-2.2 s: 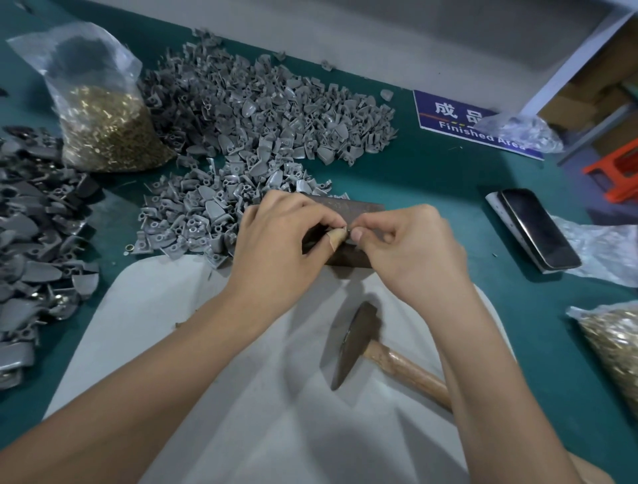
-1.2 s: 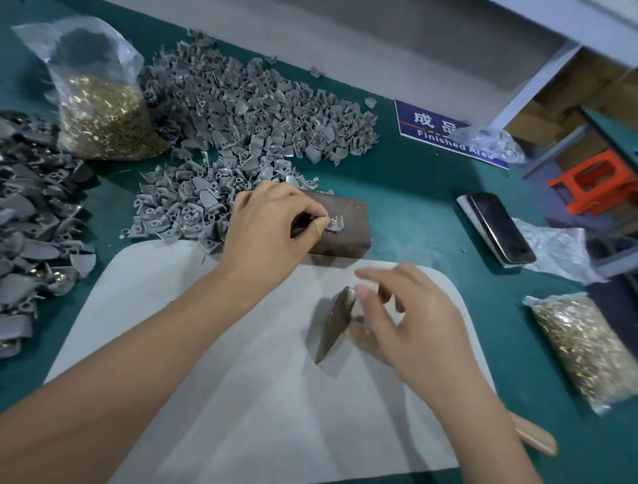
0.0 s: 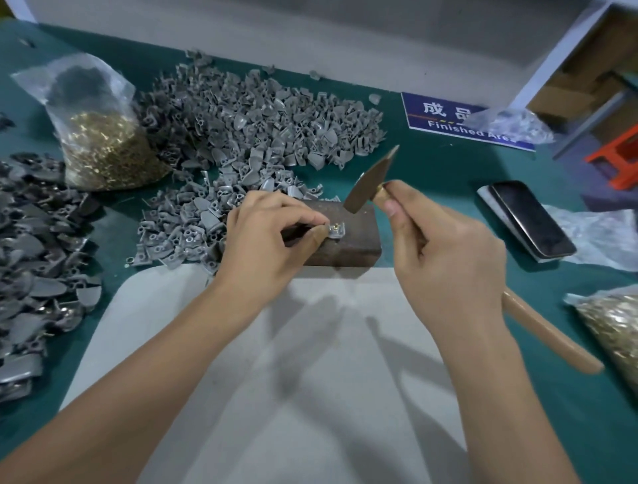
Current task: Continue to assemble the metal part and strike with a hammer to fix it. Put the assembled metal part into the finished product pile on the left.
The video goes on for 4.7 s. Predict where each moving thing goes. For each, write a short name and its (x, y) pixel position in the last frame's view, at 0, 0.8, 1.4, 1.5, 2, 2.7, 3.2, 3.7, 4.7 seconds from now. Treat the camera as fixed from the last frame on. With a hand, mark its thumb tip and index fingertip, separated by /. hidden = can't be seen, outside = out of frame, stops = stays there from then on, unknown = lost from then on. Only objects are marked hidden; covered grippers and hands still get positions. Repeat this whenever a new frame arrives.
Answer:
hammer with wooden handle: (382, 196) (396, 197) (395, 191) (366, 210) (391, 191) (374, 211) (395, 243) (371, 371) (371, 371)
small grey metal part: (336, 231) (336, 235) (337, 234) (337, 237) (338, 234) (337, 237) (337, 236) (333, 258) outside
left hand: (328, 226)/(327, 221) (325, 228)/(329, 228) (325, 228)/(328, 226) (326, 230)/(329, 225) (325, 228)/(329, 225) (326, 229)/(328, 226) (325, 227)/(324, 225) (317, 253)/(322, 249) outside
right hand: (400, 199)/(389, 184) (411, 202)/(402, 189) (407, 200)/(396, 186) (383, 213)/(371, 201) (403, 201)/(389, 185) (389, 213)/(376, 206) (404, 251)/(393, 237) (355, 277)/(349, 259) outside

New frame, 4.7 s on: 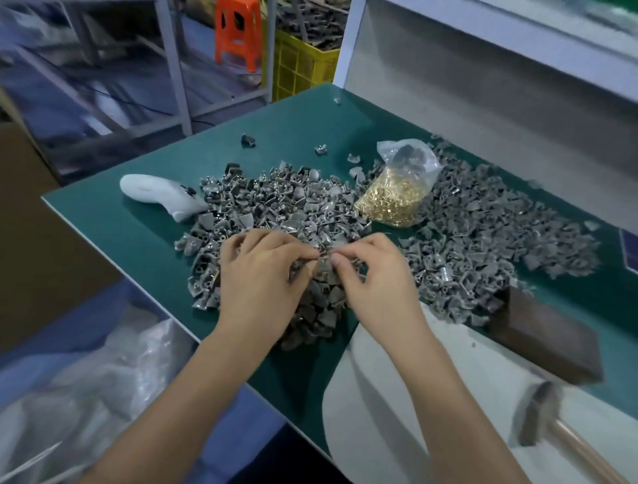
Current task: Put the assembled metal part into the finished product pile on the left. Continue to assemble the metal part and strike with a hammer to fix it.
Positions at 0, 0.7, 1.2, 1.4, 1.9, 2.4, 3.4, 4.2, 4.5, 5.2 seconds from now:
small grey metal part: hidden hidden hidden hidden hidden hidden hidden (563, 315) (553, 329) (553, 334)
left hand: (316, 263)/(316, 255) (408, 339)/(425, 335) (414, 340)/(426, 333) (412, 339)/(425, 334) (431, 309)/(447, 298) (441, 314)/(453, 304) (476, 329)/(479, 304) (571, 313)/(575, 306) (558, 322)/(557, 316) (553, 326)/(554, 321)
right hand: (334, 254)/(330, 255) (452, 372)/(451, 352) (447, 356)/(441, 347) (441, 354)/(435, 352) (438, 355)/(431, 349) (554, 348)/(554, 331) (554, 341)/(553, 334) (614, 345)/(612, 339) (582, 342)/(581, 340) (561, 333)/(555, 332)

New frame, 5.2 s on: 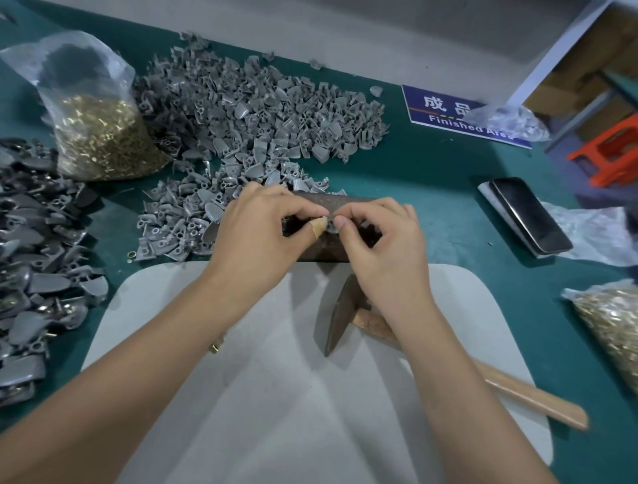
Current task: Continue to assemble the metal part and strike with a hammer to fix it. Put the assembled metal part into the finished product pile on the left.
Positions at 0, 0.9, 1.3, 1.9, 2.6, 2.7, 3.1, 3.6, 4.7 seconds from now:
hammer with wooden handle: (383, 330) (383, 330) (383, 330) (383, 330) (403, 199) (389, 198) (390, 207) (405, 185) (371, 329)
right hand: (340, 220)/(333, 221) (335, 208)/(329, 222) (336, 213)/(324, 218) (377, 246)/(369, 243) (428, 204)/(414, 194) (407, 204)/(399, 187) (412, 212)/(403, 188) (424, 204)/(417, 184) (388, 349)/(380, 326)

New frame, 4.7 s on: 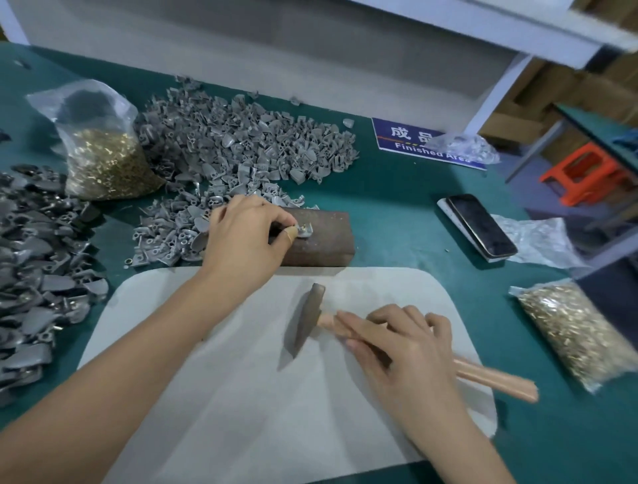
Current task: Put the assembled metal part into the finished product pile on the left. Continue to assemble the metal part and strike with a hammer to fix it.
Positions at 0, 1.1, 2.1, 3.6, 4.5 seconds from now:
hammer with wooden handle: (344, 328) (380, 344) stops
small grey metal part: (304, 231) outside hidden hidden hidden
left hand: (296, 225)/(297, 226) outside (176, 340)/(174, 303) (182, 350)/(182, 313) (255, 252)/(257, 229)
right hand: (352, 338)/(344, 317) outside (202, 329)/(205, 320) (210, 330)/(211, 332) (297, 273)/(289, 261)

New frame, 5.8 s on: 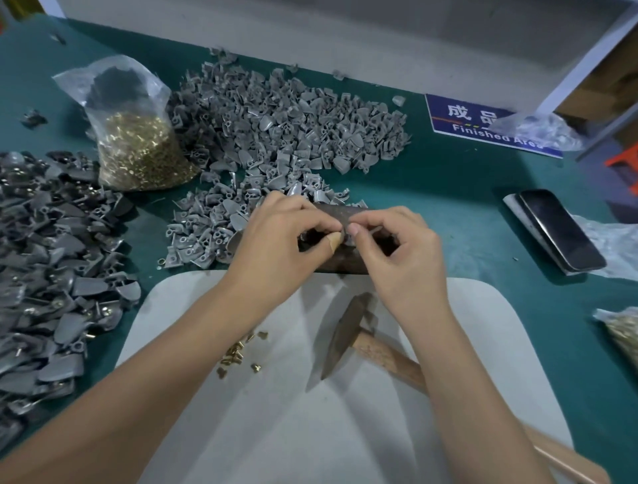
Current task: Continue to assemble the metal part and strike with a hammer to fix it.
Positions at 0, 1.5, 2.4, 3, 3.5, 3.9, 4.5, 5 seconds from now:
hammer with wooden handle: (399, 365) (399, 365) (399, 365) (399, 365) (399, 365) (443, 265) (409, 213) (391, 225)
right hand: (355, 230)/(351, 227) (350, 237)/(344, 233) (350, 229)/(339, 233) (353, 230)/(343, 226) (382, 340)/(383, 317) (458, 271)/(444, 267) (427, 223)/(426, 184) (407, 235)/(395, 212)

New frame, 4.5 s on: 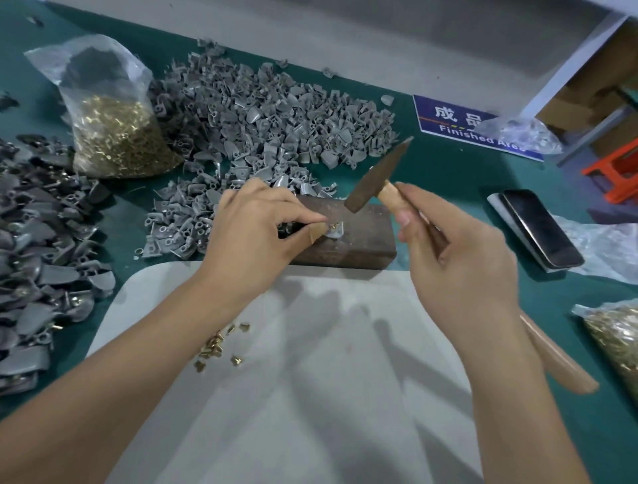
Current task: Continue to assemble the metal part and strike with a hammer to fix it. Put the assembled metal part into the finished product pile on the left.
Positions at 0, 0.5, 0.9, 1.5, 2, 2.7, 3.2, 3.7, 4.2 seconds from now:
hammer with wooden handle: (395, 200) (377, 213) (411, 187) (381, 217) (393, 309) (412, 334) stops
small grey metal part: (335, 231) (333, 232) (334, 229) (332, 232) (334, 230) (166, 268) outside hidden hidden
left hand: (328, 224)/(323, 217) (328, 224)/(324, 217) (329, 223)/(326, 216) (326, 222)/(326, 216) (326, 221)/(325, 215) (151, 271)/(153, 261) outside (113, 328)/(131, 302) (189, 328)/(207, 304)
right hand: (413, 212)/(413, 174) (393, 226)/(382, 202) (419, 212)/(409, 184) (396, 226)/(389, 196) (403, 319)/(402, 293) (192, 268)/(174, 256) outside (225, 270)/(212, 271) (246, 327)/(251, 324)

